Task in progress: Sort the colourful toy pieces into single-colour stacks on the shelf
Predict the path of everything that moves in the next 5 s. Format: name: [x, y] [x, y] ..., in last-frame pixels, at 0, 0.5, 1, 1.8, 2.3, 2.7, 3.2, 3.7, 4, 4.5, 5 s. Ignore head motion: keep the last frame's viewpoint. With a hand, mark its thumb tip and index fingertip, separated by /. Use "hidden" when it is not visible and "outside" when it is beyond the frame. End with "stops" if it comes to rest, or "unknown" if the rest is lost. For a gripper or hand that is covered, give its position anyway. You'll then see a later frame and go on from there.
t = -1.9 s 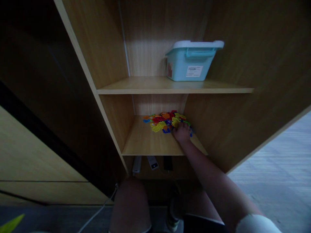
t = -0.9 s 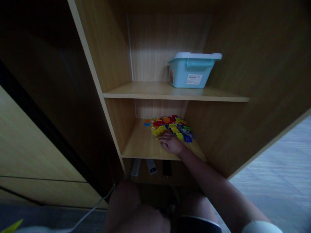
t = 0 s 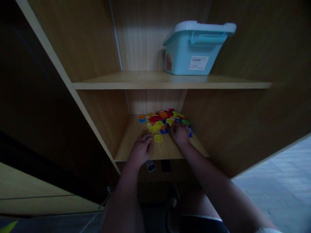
yellow toothed toy piece: hidden [164, 129] [159, 138] [153, 138] [153, 140] [153, 140] [154, 140] [154, 140] [153, 140] [150, 139] [150, 138]
left hand: [152, 144]/[156, 140] [153, 145]/[155, 145] [151, 145]/[151, 145] [148, 143]/[150, 140] [148, 144]/[150, 140] [148, 144]/[150, 140] [150, 144]/[152, 141] [151, 145]/[153, 142] [151, 145]/[153, 143] [147, 143]/[149, 141] [146, 143]/[148, 140]
right hand: [172, 128]/[173, 128] [164, 133]/[167, 132] [159, 144]/[161, 140] [154, 143]/[154, 141] [156, 143]/[155, 141] [156, 143]/[155, 140] [166, 132]/[163, 132] [170, 130]/[168, 131] stops

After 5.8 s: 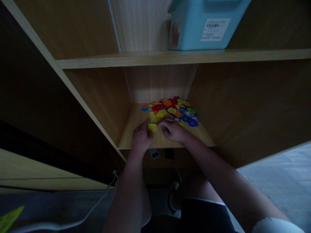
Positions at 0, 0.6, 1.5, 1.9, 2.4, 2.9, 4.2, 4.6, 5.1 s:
yellow toothed toy piece: [181, 124] [181, 124] [170, 127] [165, 128] [165, 128] stops
right hand: [165, 130]/[158, 127] [164, 129]/[160, 129] [178, 118]/[177, 118] [169, 126]/[165, 126] [172, 129]/[165, 127] [168, 127]/[165, 126] stops

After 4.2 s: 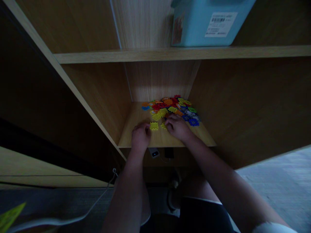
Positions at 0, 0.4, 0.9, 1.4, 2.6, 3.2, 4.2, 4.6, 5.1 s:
right hand: [168, 125]/[166, 127] [168, 124]/[166, 127] [169, 124]/[166, 126] [167, 129]/[163, 128] [162, 134]/[161, 129] [163, 127]/[166, 125] [160, 132]/[162, 127] stops

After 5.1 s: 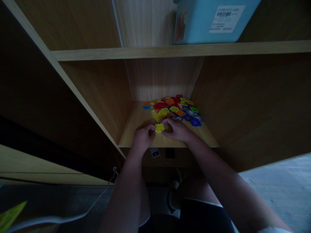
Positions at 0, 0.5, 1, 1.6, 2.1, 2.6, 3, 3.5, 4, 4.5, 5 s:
yellow toothed toy piece: [160, 128] [159, 128] [159, 128] [159, 128] [159, 128] [160, 128] [160, 128] [159, 128] [139, 126] [130, 124] [129, 125]
left hand: [153, 133]/[156, 130] [152, 132]/[155, 129] [152, 131]/[155, 129] [154, 132]/[156, 129] [156, 133]/[158, 131] [157, 133]/[158, 131] [156, 133]/[158, 131] [156, 130]/[155, 128] [169, 138]/[163, 148] stops
right hand: [163, 132]/[162, 126] [163, 132]/[162, 126] [163, 132]/[163, 126] [162, 133]/[162, 126] [162, 133]/[162, 126] [162, 133]/[162, 127] [162, 133]/[163, 128] [161, 133]/[162, 128] [142, 130]/[141, 124] [132, 129]/[132, 121] [132, 129]/[133, 121]

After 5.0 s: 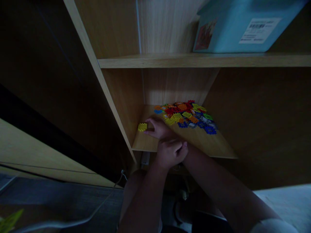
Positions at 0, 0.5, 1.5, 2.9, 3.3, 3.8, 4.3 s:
yellow toothed toy piece: [142, 127] [143, 127] [143, 127] [153, 132] [176, 133] stops
left hand: [185, 144]/[178, 154] [183, 143]/[177, 153] [178, 139]/[171, 150] [173, 138]/[167, 148] [169, 134]/[164, 144] [166, 131]/[166, 134] [166, 131]/[166, 134]
right hand: [145, 132]/[146, 124] [149, 131]/[149, 130] [150, 129]/[150, 122] [155, 134]/[151, 124] [176, 139]/[175, 127] [186, 126]/[183, 125] [187, 118]/[189, 114]

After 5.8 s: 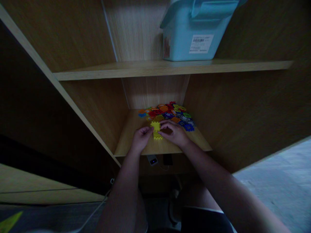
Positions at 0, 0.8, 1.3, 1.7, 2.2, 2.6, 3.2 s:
yellow toothed toy piece: [155, 126] [158, 133] stops
left hand: [155, 127]/[152, 135] [157, 139]/[153, 129] [156, 139]/[155, 129] [155, 139]/[155, 130] [155, 139]/[155, 130] [148, 129]/[151, 128] [152, 126]/[154, 128]
right hand: [159, 132]/[161, 130] [162, 136]/[162, 131] [162, 138]/[162, 131] [162, 138]/[162, 132] [162, 139]/[161, 132] [162, 134]/[162, 132] [164, 128]/[164, 130]

